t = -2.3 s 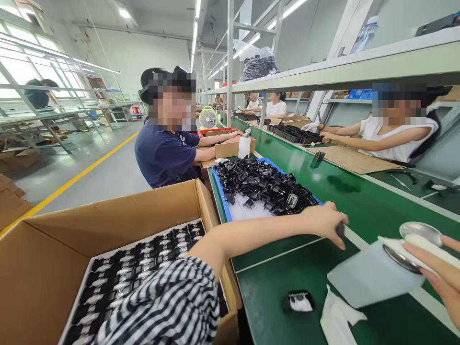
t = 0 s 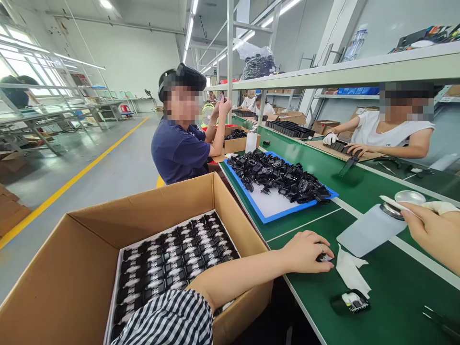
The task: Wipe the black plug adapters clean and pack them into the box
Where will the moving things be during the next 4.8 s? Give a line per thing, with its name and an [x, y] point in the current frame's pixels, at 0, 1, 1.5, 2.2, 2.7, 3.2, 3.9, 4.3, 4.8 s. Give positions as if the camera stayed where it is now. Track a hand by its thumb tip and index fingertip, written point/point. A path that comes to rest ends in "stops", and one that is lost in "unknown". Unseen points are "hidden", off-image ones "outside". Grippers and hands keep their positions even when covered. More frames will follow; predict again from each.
white wiping cloth: [394, 203] [401, 205] [411, 201] [406, 203] [399, 205] [398, 204] [376, 295] [354, 306] [369, 271]
left hand: [331, 267]/[332, 259] [354, 287]/[353, 279] [394, 228]/[375, 204] [417, 217]/[398, 204] [414, 217]/[392, 207] [412, 217]/[391, 207] [359, 337]/[327, 297] [357, 320]/[333, 300] [308, 266]/[302, 241]
right hand: [401, 212]/[394, 205] [408, 208]/[394, 203] [422, 206]/[406, 195] [415, 210]/[398, 197] [412, 211]/[392, 202] [408, 211]/[390, 202] [380, 300]/[362, 281] [365, 316]/[343, 294] [372, 271]/[354, 259]

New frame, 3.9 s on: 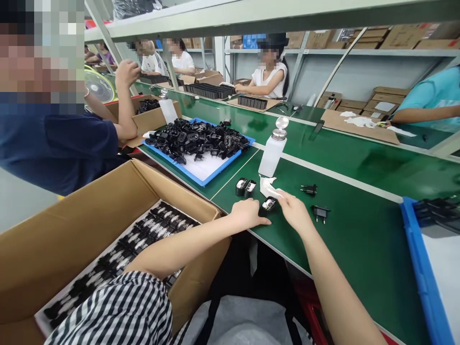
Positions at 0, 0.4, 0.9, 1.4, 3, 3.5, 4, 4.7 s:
white wiping cloth: [277, 195] [267, 208] [271, 182] [253, 183] [295, 184] stops
black adapter body: hidden hidden hidden hidden [268, 137] [276, 140] [321, 130] [227, 177]
left hand: [273, 223]/[257, 213] [271, 215]/[260, 212] [240, 201]/[234, 186] [251, 198]/[254, 177] unknown
right hand: [279, 196]/[271, 191] [273, 209]/[263, 205] [273, 182]/[265, 180] [253, 187]/[246, 181] unknown

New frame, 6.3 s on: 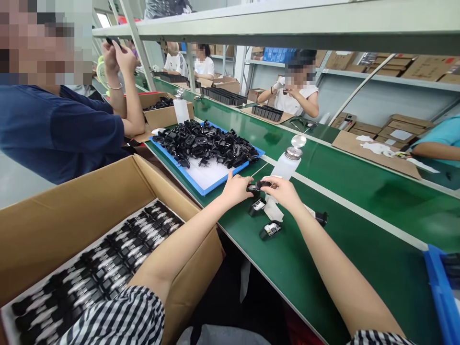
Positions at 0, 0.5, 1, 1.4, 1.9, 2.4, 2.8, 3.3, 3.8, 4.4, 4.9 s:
black adapter body: hidden hidden hidden hidden hidden hidden [234, 195] [239, 199] [240, 199] [236, 197] [243, 198]
black two-pin plug cover: [264, 184] [259, 186] [257, 184] [258, 185] [256, 184] [255, 183] [256, 185] [256, 185] hidden hidden hidden
black two-pin plug cover: [321, 218] [321, 218] [321, 218] [321, 218] [321, 218] [321, 218] [322, 217] [324, 216] [257, 187] [246, 194] [245, 196]
left hand: [253, 194]/[253, 181] [252, 194]/[253, 182] [253, 193]/[249, 188] [256, 192]/[254, 185] [256, 193]/[251, 188] [252, 195]/[248, 182] [236, 203]/[236, 190] [238, 205]/[238, 193] [240, 204]/[244, 189] [240, 206]/[238, 184] [240, 203]/[240, 191]
right hand: [262, 188]/[260, 183] [258, 190]/[255, 184] [256, 192]/[258, 190] [258, 192]/[257, 187] [258, 193]/[259, 190] [292, 187]/[289, 177] [316, 221]/[318, 210] [315, 218]/[317, 212] [255, 189]/[252, 184] [245, 197]/[244, 192] [243, 200]/[241, 197]

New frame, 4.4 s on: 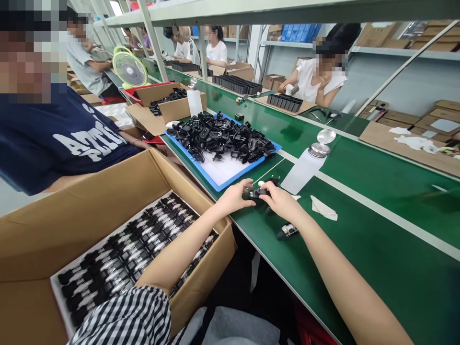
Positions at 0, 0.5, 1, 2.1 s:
black adapter body: [251, 194] [256, 195] [260, 194] [261, 195]
left hand: [256, 204]/[254, 181] [256, 201]/[256, 188] [254, 204]/[253, 193] [260, 203]/[257, 191]
right hand: [262, 194]/[261, 190] [259, 198]/[257, 194] [264, 198]/[256, 199] unknown

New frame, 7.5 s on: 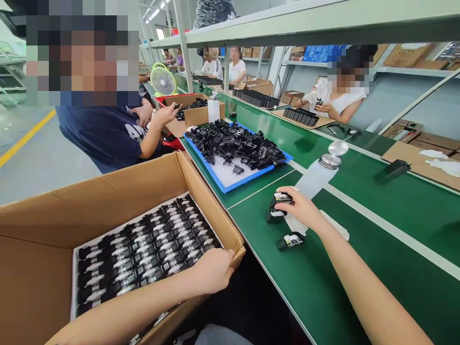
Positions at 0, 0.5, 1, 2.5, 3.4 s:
black adapter body: [282, 200] [274, 208] [275, 206] [271, 199] [267, 196]
black two-pin plug cover: hidden hidden hidden [289, 181] [277, 187]
left hand: [231, 266]/[229, 264] [232, 252]/[231, 227] [258, 257]/[267, 235] [262, 203]/[274, 189] [266, 202]/[268, 186]
right hand: [277, 203]/[277, 194] [275, 201]/[271, 200] [271, 215]/[269, 196] [285, 180]/[284, 178] [277, 189]/[277, 185]

